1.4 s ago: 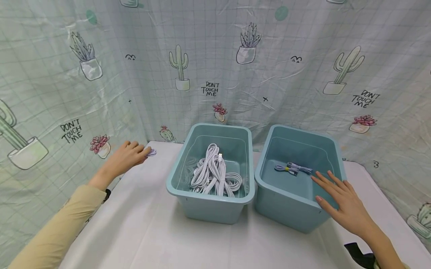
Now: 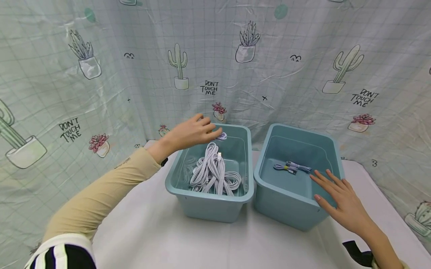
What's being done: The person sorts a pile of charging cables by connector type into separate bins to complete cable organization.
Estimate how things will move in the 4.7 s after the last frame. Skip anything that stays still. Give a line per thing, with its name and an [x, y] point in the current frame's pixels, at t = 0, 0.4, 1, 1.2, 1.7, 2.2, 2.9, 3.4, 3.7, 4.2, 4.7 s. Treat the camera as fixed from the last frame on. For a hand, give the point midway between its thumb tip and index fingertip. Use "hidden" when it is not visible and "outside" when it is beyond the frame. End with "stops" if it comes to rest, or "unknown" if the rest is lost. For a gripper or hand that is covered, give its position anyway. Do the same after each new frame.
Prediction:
small coiled lavender charging cable: [222, 137] [239, 139] [270, 146] [279, 146] [298, 145] [308, 144] [306, 141] [269, 178] stops
left hand: [212, 131] [231, 132] [264, 139] [272, 141] [290, 140] [301, 141] [302, 137] [299, 135] [292, 135] [281, 143] [257, 147]

